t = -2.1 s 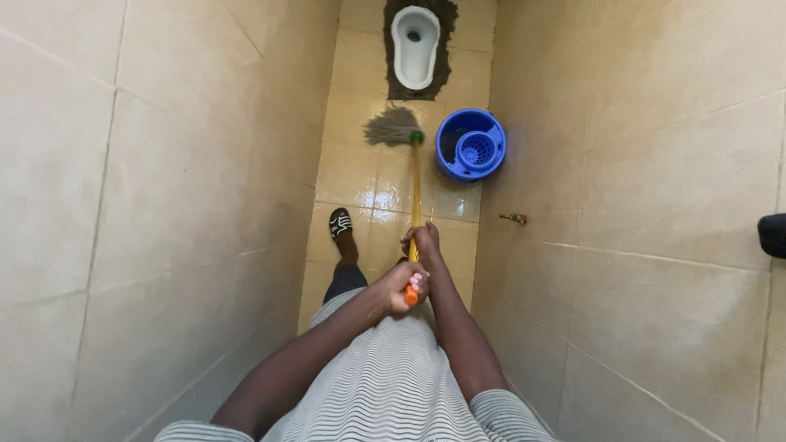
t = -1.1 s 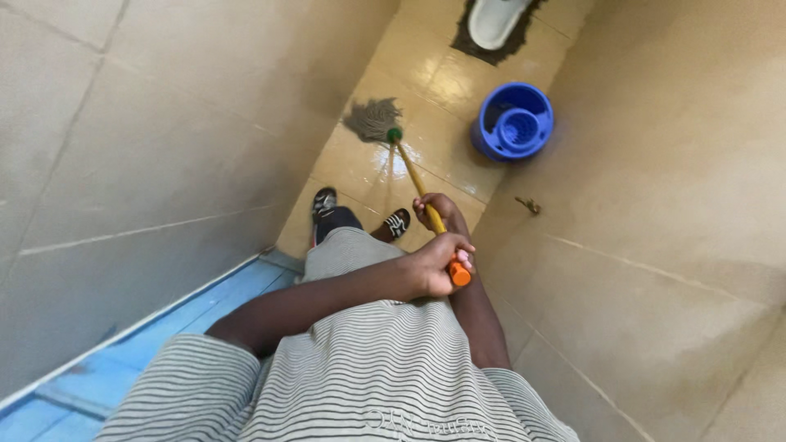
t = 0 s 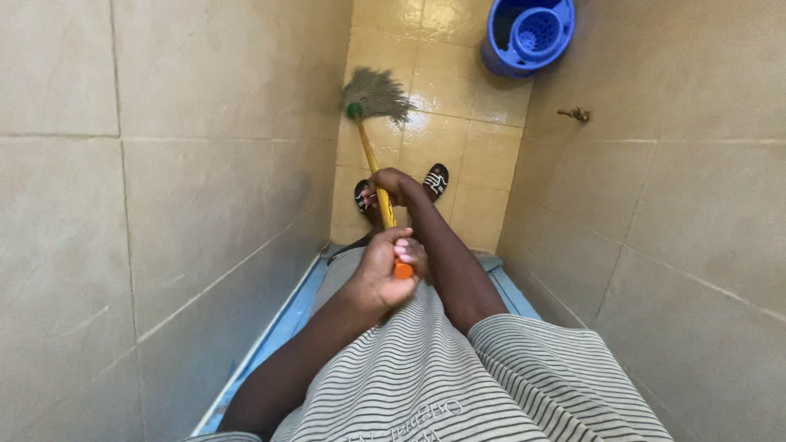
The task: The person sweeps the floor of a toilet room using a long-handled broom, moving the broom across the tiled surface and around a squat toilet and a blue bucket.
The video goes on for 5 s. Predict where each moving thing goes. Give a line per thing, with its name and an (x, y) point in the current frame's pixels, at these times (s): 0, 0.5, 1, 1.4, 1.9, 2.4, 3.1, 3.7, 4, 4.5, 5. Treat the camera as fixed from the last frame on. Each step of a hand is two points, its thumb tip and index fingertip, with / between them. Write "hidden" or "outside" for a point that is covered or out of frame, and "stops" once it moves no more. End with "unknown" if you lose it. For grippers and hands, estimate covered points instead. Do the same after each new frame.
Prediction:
string mop with yellow handle: (373, 166) (455, 181) (470, 244) (399, 195) (393, 183) (499, 174) (408, 94) (342, 33) (379, 70) (451, 95) (394, 95)
left hand: (409, 230)/(398, 241) (484, 257)/(476, 260) (428, 227)/(430, 232) (380, 212)/(377, 218) (448, 231)/(436, 243) (487, 217)/(479, 224) (403, 144)/(397, 147) (366, 118)/(364, 118) (418, 149)/(415, 153) (458, 144)/(458, 148) (382, 151)/(385, 154)
right hand: (372, 182)/(368, 187) (452, 197)/(457, 199) (442, 225)/(438, 229) (393, 179)/(391, 185) (395, 195)/(391, 201) (483, 178)/(482, 180) (393, 116)/(384, 122) (355, 105)/(347, 115) (383, 104)/(380, 108) (441, 119)/(442, 119) (372, 132)/(370, 138)

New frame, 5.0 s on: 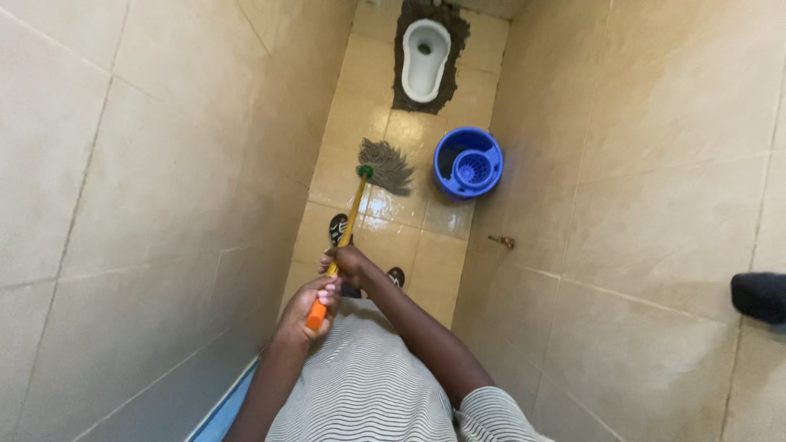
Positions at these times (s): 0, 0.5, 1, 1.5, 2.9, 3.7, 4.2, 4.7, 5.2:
string mop with yellow handle: (350, 223) (381, 164) (408, 129) (447, 54) (361, 128) (341, 90) (332, 124) (357, 146) (363, 146)
left hand: (331, 277)/(333, 280) (368, 217)/(367, 220) (386, 166)/(389, 158) (431, 84)/(437, 86) (293, 155)/(300, 155) (336, 140)/(337, 129) (338, 180)/(340, 177) (369, 192)/(368, 199) (326, 173)/(338, 180)
right hand: (328, 250)/(325, 255) (365, 188)/(364, 188) (391, 144)/(386, 145) (439, 97)/(431, 98) (328, 151)/(343, 158) (335, 126)/(330, 133) (338, 158)/(329, 174) (360, 157)/(362, 163) (356, 156)/(353, 161)

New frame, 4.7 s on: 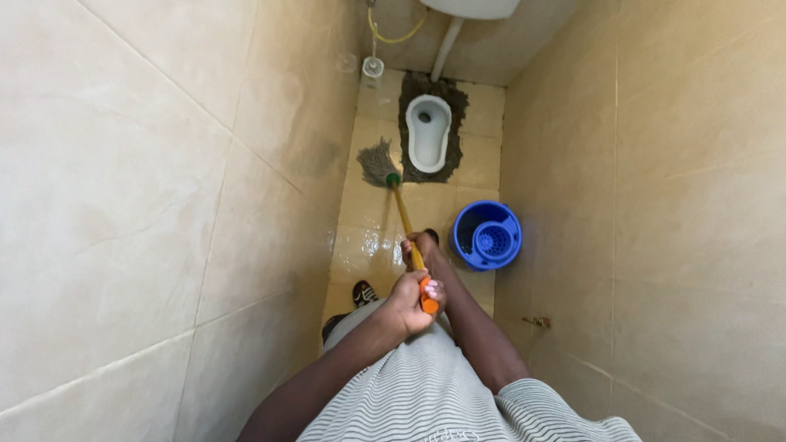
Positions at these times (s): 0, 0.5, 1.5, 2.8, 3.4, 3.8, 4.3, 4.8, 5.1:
string mop with yellow handle: (407, 225) (410, 224) (443, 253) (394, 252) (451, 316) (459, 348) (388, 321) (450, 330) (465, 355)
left hand: (427, 271)/(428, 279) (384, 255)/(396, 261) (456, 294)/(464, 302) (399, 314)/(403, 321) (476, 388)/(470, 392) (421, 376)/(422, 381) (420, 385)/(415, 391) (468, 400)/(461, 402) (440, 372)/(439, 376)
right hand: (405, 234)/(407, 240) (398, 233)/(395, 238) (431, 265)/(433, 268) (399, 300)/(388, 309) (443, 329)/(442, 335) (429, 347)/(424, 352) (377, 338)/(377, 344) (440, 345)/(441, 345) (443, 351)/(444, 353)

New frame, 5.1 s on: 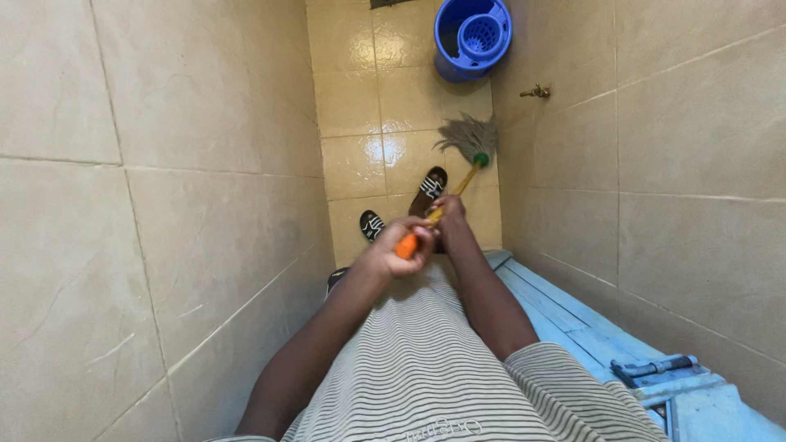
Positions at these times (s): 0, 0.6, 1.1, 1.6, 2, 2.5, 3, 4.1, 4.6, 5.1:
string mop with yellow handle: (456, 194) (369, 177) (416, 186) (494, 162) (441, 171) (375, 110) (377, 147) (383, 141) (420, 137) (361, 154)
left hand: (428, 218)/(428, 221) (384, 221)/(382, 225) (481, 200)/(468, 212) (502, 201)/(500, 204) (431, 225)/(436, 229) (395, 166)/(398, 169) (441, 192)/(435, 195) (427, 201)/(424, 204) (417, 208)/(412, 210) (405, 219)/(400, 221)
right hand: (437, 198)/(438, 199) (356, 191)/(351, 199) (426, 205)/(420, 200) (477, 176)/(469, 182) (414, 185)/(414, 195) (391, 163)/(390, 170) (394, 170)/(402, 174) (391, 176)/(398, 163) (406, 176)/(411, 165) (367, 192)/(369, 179)

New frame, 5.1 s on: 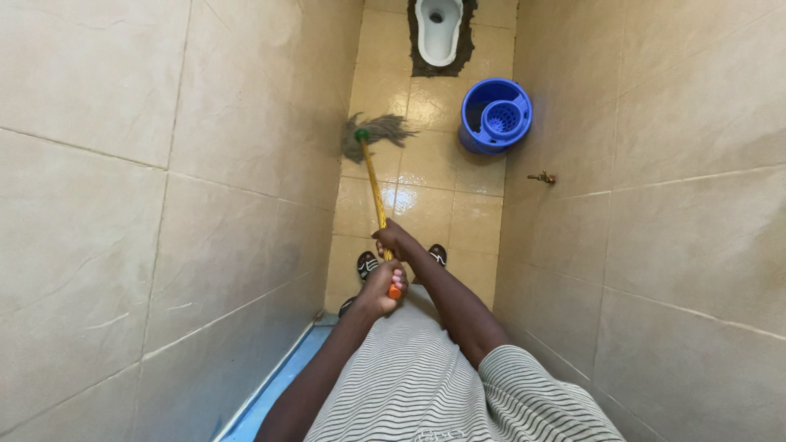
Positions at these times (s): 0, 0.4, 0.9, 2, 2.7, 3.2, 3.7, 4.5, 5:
string mop with yellow handle: (377, 199) (427, 212) (464, 244) (403, 126) (433, 17) outside outside outside (413, 22)
left hand: (402, 265)/(397, 266) (455, 289)/(452, 286) (428, 288)/(422, 288) (405, 184)/(405, 184) (416, 64)/(407, 62) outside outside outside (376, 42)/(380, 42)
right hand: (375, 234)/(380, 223) (423, 246)/(429, 233) (426, 262)/(425, 265) (388, 160)/(390, 159) (411, 41)/(405, 45) outside outside/(458, 3) (412, 16)/(400, 21) (382, 61)/(376, 72)

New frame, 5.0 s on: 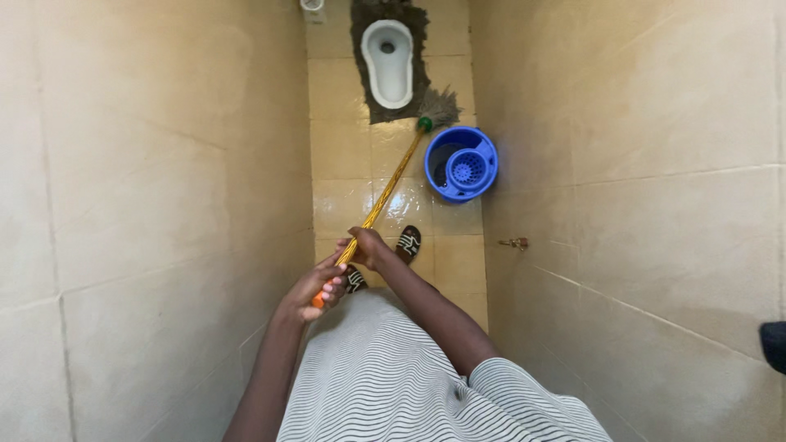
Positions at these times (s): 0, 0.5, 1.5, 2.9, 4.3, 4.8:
string mop with yellow handle: (383, 199) (323, 249) (345, 200) (340, 249) (395, 289) (355, 287)
left hand: (340, 269)/(346, 248) (320, 332)/(311, 308) (364, 254)/(371, 266) (324, 321)/(324, 321) (365, 331)/(372, 335) (392, 362)/(380, 366)
right hand: (352, 229)/(347, 235) (308, 285)/(318, 297) (387, 261)/(375, 266) (329, 273)/(331, 277) (386, 275)/(382, 277) (349, 282)/(345, 280)

